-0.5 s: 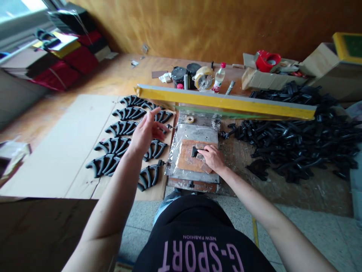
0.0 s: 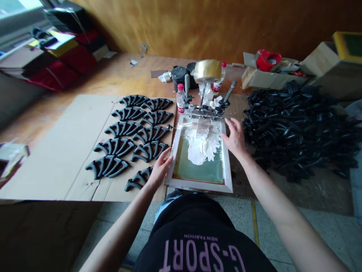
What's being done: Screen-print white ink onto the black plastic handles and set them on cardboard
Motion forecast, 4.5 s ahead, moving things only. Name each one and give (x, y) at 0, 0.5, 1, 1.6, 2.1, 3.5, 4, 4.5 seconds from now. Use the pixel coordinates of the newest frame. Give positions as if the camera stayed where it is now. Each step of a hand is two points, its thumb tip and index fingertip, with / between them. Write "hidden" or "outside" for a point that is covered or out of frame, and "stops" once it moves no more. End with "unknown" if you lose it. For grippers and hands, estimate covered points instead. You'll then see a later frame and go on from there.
screen-printing frame with yellow edge: (200, 153) (199, 152) (200, 152) (230, 104) (220, 104) stops
ink-covered squeegee: (202, 128) (205, 156) (203, 140) hidden hidden hidden hidden hidden
black plastic handle: hidden hidden hidden (202, 152) (162, 182) (131, 179) stops
left hand: (173, 155)/(171, 149) (175, 158)/(175, 155) (175, 157)/(174, 154) (157, 106)/(169, 103) (151, 178)/(156, 183) (84, 165)/(87, 172) (74, 189)/(78, 193) (58, 157)/(76, 159)
right hand: (222, 133)/(223, 122) (208, 158)/(203, 161) (201, 146)/(197, 138) (209, 153)/(212, 153) (161, 185)/(160, 183) unknown

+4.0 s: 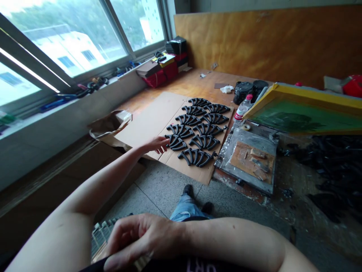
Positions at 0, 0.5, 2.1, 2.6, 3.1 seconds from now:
large creased cardboard sheet: (174, 131) (174, 131) (170, 132) (161, 132) (147, 117)
left hand: (173, 142)/(169, 146) (172, 120)/(172, 126) (126, 127)/(123, 130) unknown
right hand: outside/(109, 258) (96, 209)/(94, 208) (207, 177)/(213, 183) (201, 167)/(205, 171) (206, 131)/(212, 130)

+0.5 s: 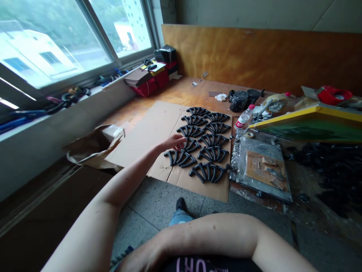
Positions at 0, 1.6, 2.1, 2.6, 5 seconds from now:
large creased cardboard sheet: (173, 144) (172, 145) (159, 144) (147, 131) (170, 131)
left hand: (188, 139)/(186, 144) (120, 145)/(116, 149) unknown
right hand: outside (224, 193)/(229, 197) (215, 183)/(219, 185) (213, 142)/(217, 140) unknown

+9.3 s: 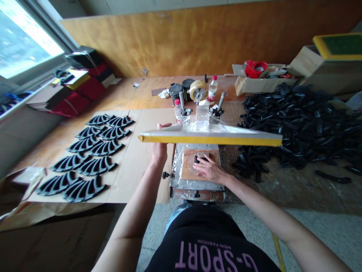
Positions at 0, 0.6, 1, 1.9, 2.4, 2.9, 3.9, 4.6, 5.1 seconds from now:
screen-printing frame with yellow edge: (206, 136) (200, 161) (200, 161) (208, 125) (206, 118) (206, 118) (199, 161) (200, 162) (205, 122)
ink-covered squeegee: (203, 117) (200, 149) (201, 158) (203, 108) (203, 108) (202, 126) (199, 160) (201, 136) (203, 110)
black plastic handle: (200, 159) hidden hidden (203, 160) (183, 165) (156, 172) stops
black plastic handle: hidden hidden hidden hidden (245, 155) (212, 159) hidden hidden (203, 160)
left hand: (160, 127)/(170, 131) (178, 161)/(177, 157) (178, 161)/(177, 158) (162, 127)/(170, 128) unknown
right hand: (199, 173)/(196, 167) (202, 152)/(200, 152) (206, 163)/(202, 165) (209, 161)/(213, 159) (229, 156)/(240, 151) (217, 158)/(212, 154) (206, 162)/(202, 163) (202, 138)/(200, 126) (208, 162)/(210, 161)

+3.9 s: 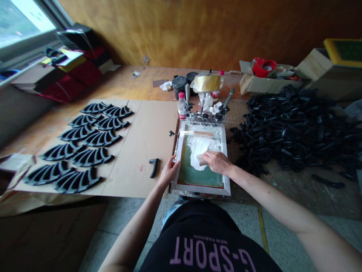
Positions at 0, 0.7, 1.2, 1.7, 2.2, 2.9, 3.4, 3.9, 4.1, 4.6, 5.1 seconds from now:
screen-printing frame with yellow edge: (202, 159) (205, 160) (222, 118) (222, 118) (222, 118) (202, 158) (201, 158) (207, 157) (217, 136) (219, 114) (219, 114)
ink-covered squeegee: (203, 158) (206, 133) (210, 105) (210, 105) (208, 117) (206, 137) (203, 157) (217, 105) stops
black plastic handle: hidden hidden (205, 157) (179, 163) (149, 170) stops
black plastic handle: hidden hidden hidden (252, 159) (207, 160) hidden hidden hidden (205, 159) (179, 170) (142, 171)
left hand: (179, 162)/(177, 156) (177, 158)/(175, 151) (172, 127)/(178, 126) unknown
right hand: (208, 159)/(204, 161) (207, 135)/(206, 122) (209, 159)/(212, 159) (252, 160)/(245, 158) (209, 159)/(205, 158) (207, 140)/(206, 130) (208, 160)/(204, 161) (221, 122)/(223, 112) (227, 138)/(228, 139) (203, 170)/(199, 172) (232, 161)/(225, 156)

